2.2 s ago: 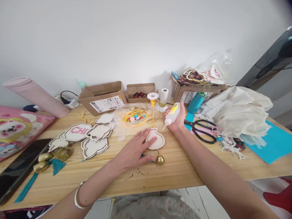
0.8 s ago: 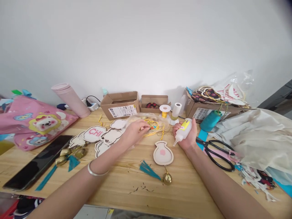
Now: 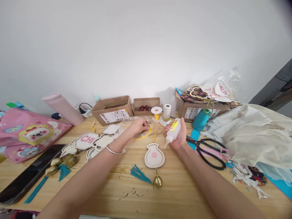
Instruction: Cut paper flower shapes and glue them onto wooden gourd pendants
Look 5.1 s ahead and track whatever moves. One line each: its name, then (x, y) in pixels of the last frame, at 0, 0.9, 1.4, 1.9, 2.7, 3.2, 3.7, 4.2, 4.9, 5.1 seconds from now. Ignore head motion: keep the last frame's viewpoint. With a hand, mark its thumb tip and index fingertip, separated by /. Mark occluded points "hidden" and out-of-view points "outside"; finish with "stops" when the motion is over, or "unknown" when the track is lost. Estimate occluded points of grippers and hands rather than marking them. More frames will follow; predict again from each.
white glue bottle with yellow label: (174, 131) (173, 131) (174, 131) (173, 131) (178, 136) (171, 138) (175, 135) (171, 136) (180, 130) (187, 120)
small blue paper flower: hidden hidden hidden (144, 125) (156, 148) (156, 151) (157, 152) (157, 153) (150, 148) (140, 140)
left hand: (148, 129)/(146, 131) (147, 130)/(146, 131) (147, 127)/(146, 126) (145, 127)/(144, 125) (157, 147)/(157, 148) (156, 150)/(158, 153) (157, 151)/(158, 153) (157, 151)/(159, 154) (149, 148)/(151, 149) (139, 140)/(140, 140)
right hand: (182, 118)/(174, 123) (182, 117)/(173, 124) (182, 118)/(173, 124) (182, 118)/(174, 124) (200, 129)/(181, 130) (194, 129)/(175, 131) (192, 122)/(178, 128) (186, 122)/(173, 129) (194, 116)/(183, 121) (198, 121)/(193, 119)

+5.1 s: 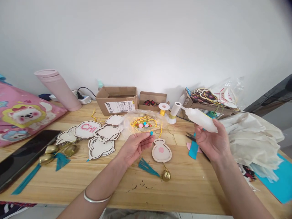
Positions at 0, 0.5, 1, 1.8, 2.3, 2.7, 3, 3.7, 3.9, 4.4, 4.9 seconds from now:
white glue bottle with yellow label: (201, 119) (195, 130) (184, 124) stops
small blue paper flower: (151, 133) (148, 133) (145, 137) (143, 134) (142, 134) (145, 136) (147, 139) (150, 142) (148, 140) stops
small blue paper flower: hidden hidden hidden hidden (146, 117) (152, 130) (150, 135) (152, 136) hidden hidden hidden
left hand: (150, 133)/(152, 134) (146, 133)/(149, 133) (143, 136)/(145, 137) (141, 133)/(144, 134) (142, 133)/(143, 134) (144, 135)/(147, 135) (148, 138)/(151, 136) (151, 140)/(152, 141) (149, 139)/(150, 140) (148, 139)/(149, 141) (147, 140)/(149, 141)
right hand: (212, 121)/(206, 119) (190, 138)/(188, 131) (184, 130)/(190, 124) (143, 125)/(147, 126) (145, 118)/(145, 121) (152, 132)/(147, 132) (152, 135)/(146, 136) (154, 135)/(153, 137) (154, 137)/(151, 138) (152, 141)/(149, 142) (151, 142)/(149, 142)

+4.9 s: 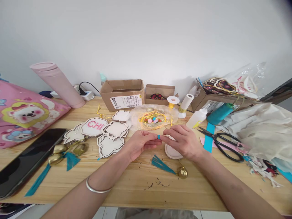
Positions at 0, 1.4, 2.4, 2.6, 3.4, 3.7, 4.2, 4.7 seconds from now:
small blue paper flower: (159, 137) (161, 137) (164, 141) (163, 140) (170, 155) stops
small blue paper flower: hidden (179, 133) (167, 139) (175, 135) (172, 137) stops
left hand: (158, 136)/(161, 137) (161, 136)/(162, 136) (164, 140)/(165, 142) (163, 139)/(164, 141) (169, 154)/(172, 158) stops
right hand: (165, 138)/(162, 138) (181, 134)/(179, 133) (174, 139)/(168, 139) (175, 137)/(173, 136) (177, 136)/(175, 139) (176, 138)/(174, 139) (176, 141)/(175, 142) (177, 144)/(172, 140)

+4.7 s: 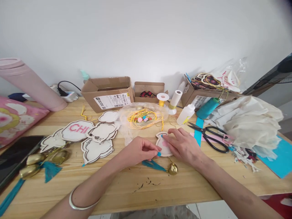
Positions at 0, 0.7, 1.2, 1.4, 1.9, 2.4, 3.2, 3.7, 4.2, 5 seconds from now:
small blue paper flower: (159, 154) (159, 154) (159, 151) (154, 143) (151, 139) (151, 138) (153, 136) (153, 136) (150, 136) (149, 134)
small blue paper flower: hidden hidden hidden hidden hidden (145, 114) (155, 132) stops
left hand: (158, 154)/(160, 158) (158, 154)/(159, 158) (159, 150)/(160, 152) (155, 141)/(155, 143) (150, 138)/(154, 139) (151, 136)/(153, 137) (152, 135)/(155, 133) (153, 135)/(155, 135) (151, 134)/(153, 135) (148, 133)/(151, 134)
right hand: (167, 142)/(163, 138) (168, 142)/(162, 137) (169, 135)/(163, 132) (154, 120)/(152, 122) (144, 118)/(146, 120) (145, 112)/(144, 115) (158, 131)/(151, 130) (159, 130)/(158, 132) (157, 135)/(154, 136) (161, 133)/(158, 133)

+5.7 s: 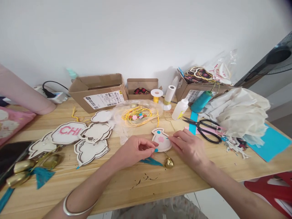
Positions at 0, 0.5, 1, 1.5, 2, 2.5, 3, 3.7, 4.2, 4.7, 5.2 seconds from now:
small blue paper flower: (156, 150) (156, 151) (156, 152) (156, 152) (156, 151) (153, 140) (154, 143) (150, 138) (148, 137) (148, 137) (146, 136)
small blue paper flower: hidden hidden hidden hidden (141, 115) (141, 115) (141, 115) (143, 116) (149, 133) hidden hidden
left hand: (154, 151)/(157, 157) (154, 152)/(157, 157) (154, 153)/(157, 157) (154, 154)/(157, 157) (154, 152)/(156, 156) (153, 139)/(155, 143) (154, 143)/(156, 147) (151, 136)/(151, 139) (149, 135)/(150, 136) stops
right hand: (172, 138)/(170, 141) (171, 137)/(172, 143) (171, 140)/(170, 145) (174, 144)/(172, 143) (172, 145)/(168, 140) (171, 141)/(165, 138) (150, 118)/(148, 119) (144, 115)/(143, 117) (151, 132)/(149, 135) (152, 133)/(149, 135) (152, 136)/(149, 137)

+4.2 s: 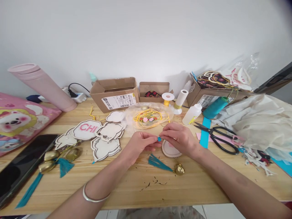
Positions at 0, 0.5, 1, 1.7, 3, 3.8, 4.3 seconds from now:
small blue paper flower: (159, 139) (159, 139) (157, 139) (157, 137) (159, 139) (159, 140) (164, 148)
small blue paper flower: (160, 136) hidden hidden hidden (173, 151) stops
left hand: (160, 138)/(161, 139) (160, 137)/(161, 140) (159, 136)/(161, 138) (158, 136)/(160, 139) (160, 137)/(160, 139) (161, 138)/(161, 140) (165, 147)/(167, 147)
right hand: (162, 135)/(160, 137) (163, 136)/(160, 138) (163, 139)/(160, 140) (162, 142)/(160, 140) (177, 150)/(176, 153) stops

